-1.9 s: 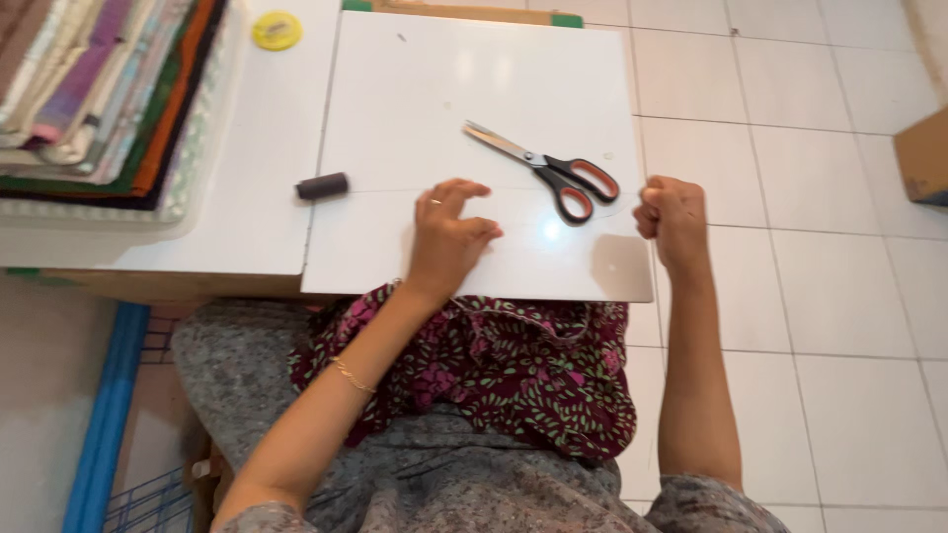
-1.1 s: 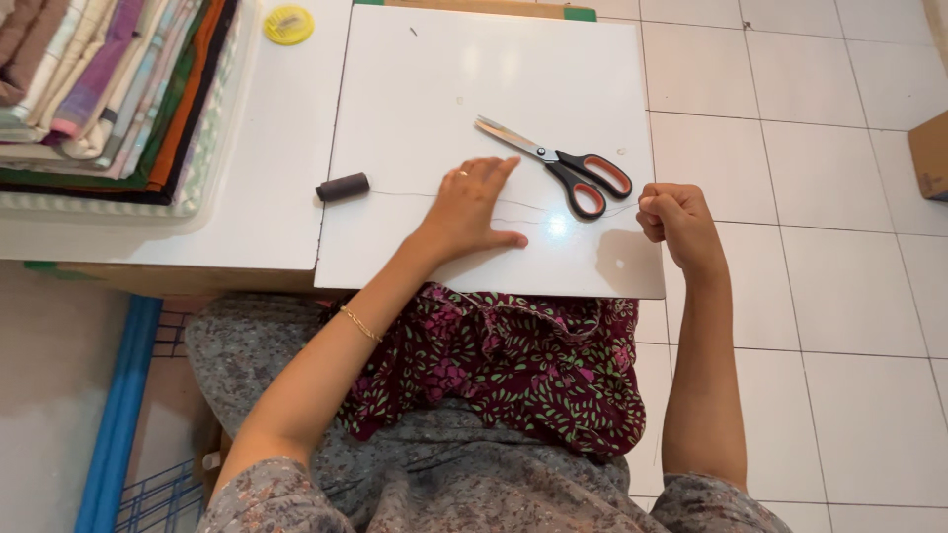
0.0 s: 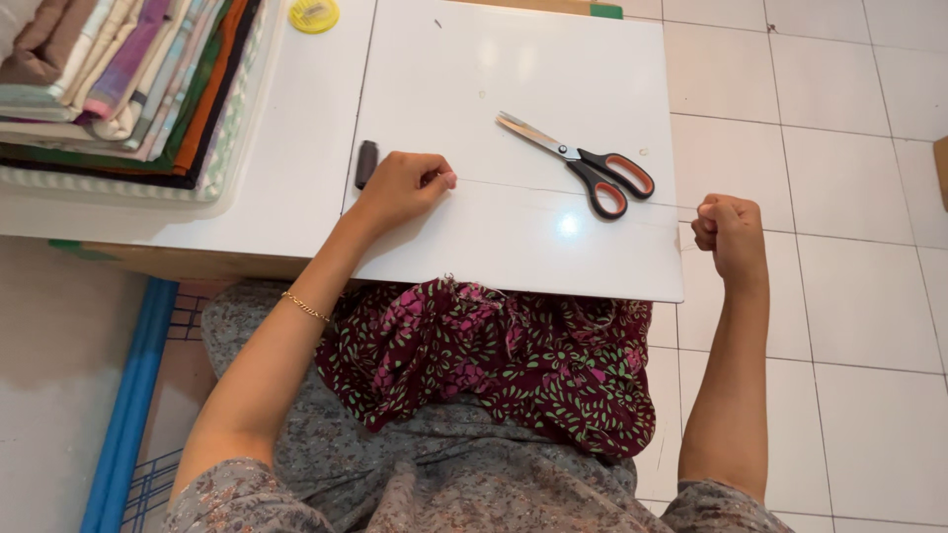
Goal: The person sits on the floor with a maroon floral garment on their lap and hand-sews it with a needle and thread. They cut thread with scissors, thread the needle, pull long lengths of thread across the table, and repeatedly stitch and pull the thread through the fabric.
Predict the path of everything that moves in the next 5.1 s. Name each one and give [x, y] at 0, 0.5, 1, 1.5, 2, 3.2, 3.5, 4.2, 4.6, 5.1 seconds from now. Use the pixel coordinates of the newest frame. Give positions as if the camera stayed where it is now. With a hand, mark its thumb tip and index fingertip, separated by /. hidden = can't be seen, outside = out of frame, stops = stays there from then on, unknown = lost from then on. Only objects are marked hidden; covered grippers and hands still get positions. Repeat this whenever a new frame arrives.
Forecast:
black and orange scissors: [578, 157] [578, 157] [578, 157] [553, 128] [614, 60] [341, 214] [343, 217] [348, 218] [345, 224] [454, 151]
dark thread spool: [366, 164] [366, 164] [366, 164] [307, 161] [270, 159] [256, 177] [262, 176] [274, 178] [269, 177] [257, 162]
length of dark thread: [548, 191] [523, 195] [531, 196] [446, 194] stops
left hand: [451, 179]/[449, 183] [447, 181]/[444, 153] [433, 162]/[449, 145] [346, 164]/[355, 137] [340, 168]/[320, 144] [354, 164]/[341, 151] [352, 163]/[338, 152] [350, 166]/[336, 155] [331, 163]/[319, 151] [267, 166]/[260, 119]
right hand: [708, 210]/[723, 230] [698, 222]/[711, 240] [700, 206]/[693, 207] [590, 152]/[593, 133] [594, 97]/[612, 97] [389, 200]/[369, 270] [381, 203]/[374, 271] [385, 204]/[379, 270] [384, 211]/[365, 282] [469, 217]/[470, 210]

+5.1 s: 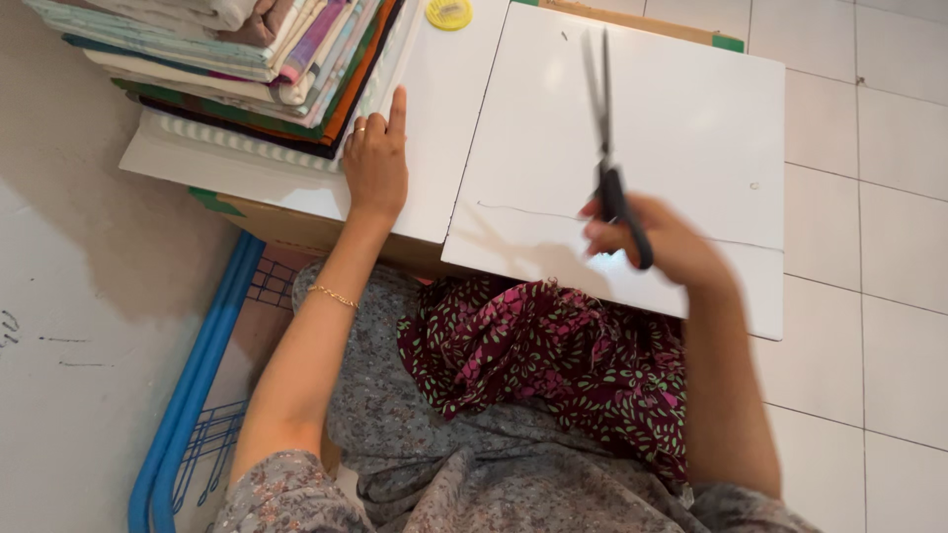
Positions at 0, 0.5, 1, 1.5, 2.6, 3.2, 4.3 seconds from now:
black and orange scissors: [607, 166] [672, 88] [430, 79] [421, 92] stops
dark thread spool: [422, 143] [404, 129] [388, 115] hidden [372, 139] stops
length of dark thread: [570, 218] [570, 218] [570, 218] [570, 218] [586, 209] [580, 211] [605, 224]
left hand: [390, 143]/[396, 97] [414, 126]/[409, 105] [388, 131]/[383, 112] [393, 134]/[397, 117] [482, 204]/[477, 197] [481, 184]/[475, 184] [482, 167]/[489, 177]
right hand: [594, 230]/[589, 223] [672, 127]/[693, 116] [439, 109]/[444, 103] [625, 175]/[627, 174] [507, 197]/[508, 198] [492, 192]/[498, 190] [511, 168]/[513, 148]

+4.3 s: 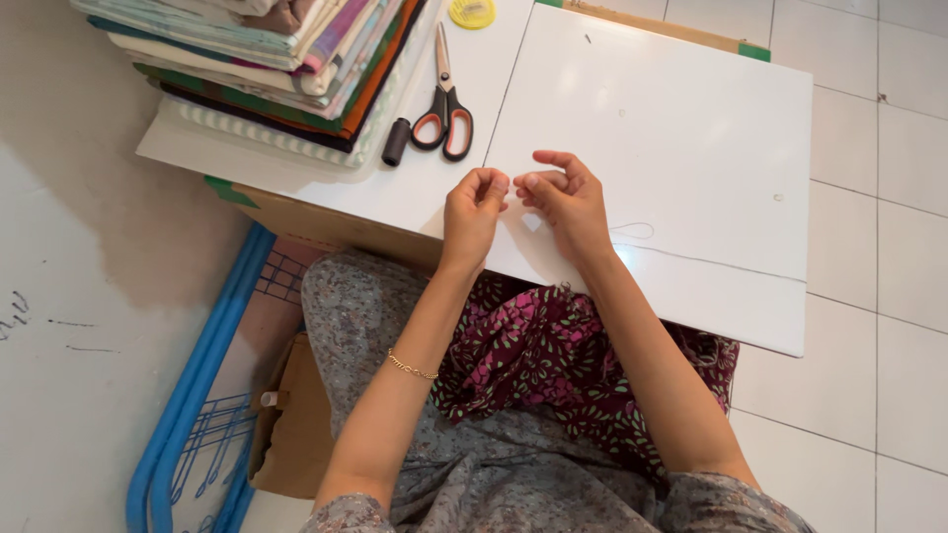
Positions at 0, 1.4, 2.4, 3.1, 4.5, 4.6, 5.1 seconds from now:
length of dark thread: [644, 247] [658, 259] [659, 268] [659, 267] [692, 284] [690, 286] [699, 290]
left hand: [503, 174]/[509, 184] [503, 184]/[507, 188] [512, 187]/[522, 175] [521, 190]/[525, 184] [553, 205]/[565, 220] [560, 208]/[569, 221] [573, 217]/[575, 226]
right hand: [532, 177]/[535, 157] [536, 177]/[521, 174] [533, 179]/[530, 194] [534, 181]/[537, 199] [572, 199]/[574, 209] [577, 198]/[578, 208] [615, 193]/[590, 213]

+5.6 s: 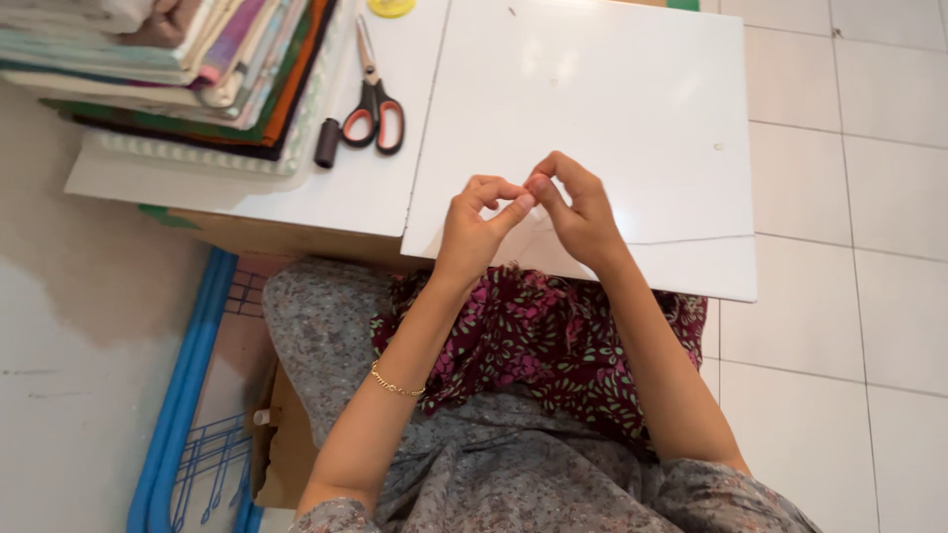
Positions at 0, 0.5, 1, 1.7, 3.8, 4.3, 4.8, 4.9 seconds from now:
length of dark thread: [644, 243] [536, 188] [585, 155] [617, 193] [538, 225] [578, 220] [603, 201] [627, 212]
sewing needle: hidden hidden hidden hidden [901, 435] [786, 313] [577, 92] [577, 92]
left hand: [530, 199]/[529, 200] [445, 83]/[450, 91] [297, 15]/[299, 18] outside unknown
right hand: [533, 177]/[537, 189] [640, 187]/[577, 221] [858, 223]/[852, 263] [875, 358]/[865, 353] [932, 447]/[922, 443] [852, 179]/[855, 188] [575, 97]/[571, 90] [572, 137]/[565, 131]

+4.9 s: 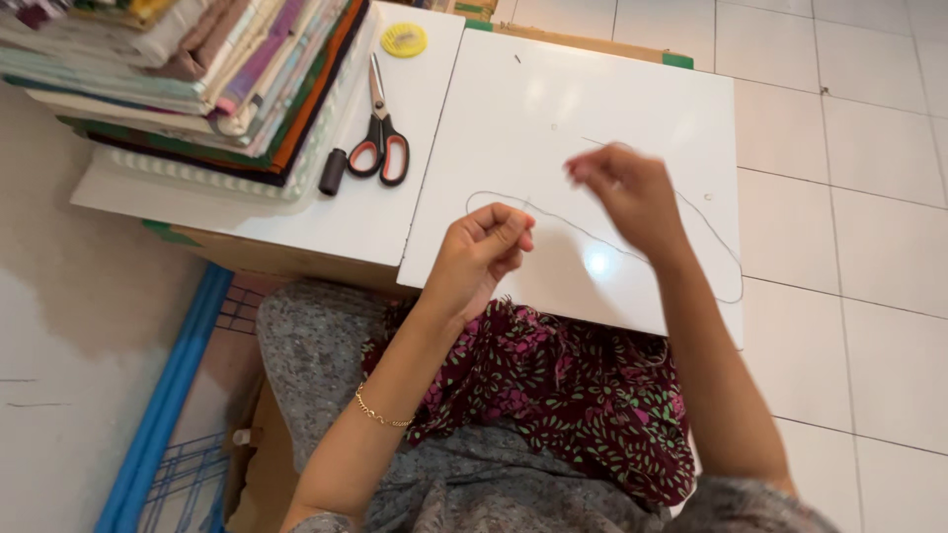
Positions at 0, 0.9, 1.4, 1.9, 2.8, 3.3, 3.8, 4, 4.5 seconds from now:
length of dark thread: [630, 253] [685, 276] [685, 275] [685, 274] [673, 272] stops
left hand: [516, 215]/[523, 224] [549, 247]/[560, 258] [571, 277]/[570, 269] [574, 288]/[568, 290] [571, 277]/[568, 285] [572, 293]/[568, 291] [571, 284]/[573, 291] stops
right hand: [578, 174]/[571, 167] [575, 241]/[582, 255] [573, 274]/[588, 286] [582, 280]/[578, 275] [580, 281]/[579, 271] [587, 287]/[590, 292] [587, 289]/[585, 286] [591, 282]/[590, 285] [582, 291]/[580, 277]

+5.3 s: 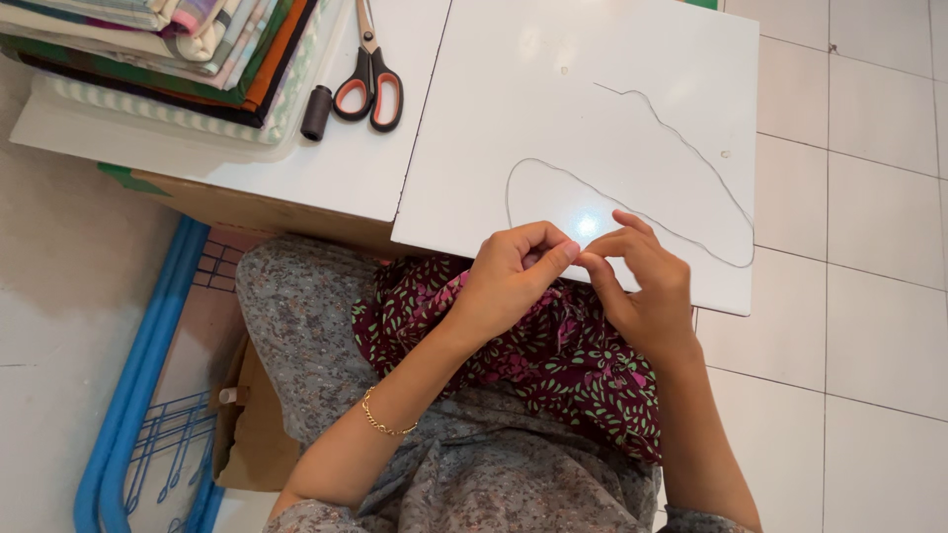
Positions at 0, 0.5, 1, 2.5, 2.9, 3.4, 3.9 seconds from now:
length of dark thread: [675, 234] [679, 235] [681, 236] [540, 226] [570, 254] [632, 276] [605, 249]
left hand: [575, 247]/[576, 263] [564, 242]/[562, 256] [532, 217]/[532, 235] [242, 115]/[258, 138] [154, 115]/[169, 132] [629, 248]/[605, 264] [582, 199]/[546, 228]
right hand: [586, 252]/[592, 258] [601, 260]/[602, 261] [606, 255]/[607, 259] [695, 245]/[695, 273] [792, 253]/[800, 277] [659, 246]/[654, 272] [667, 252]/[672, 280]

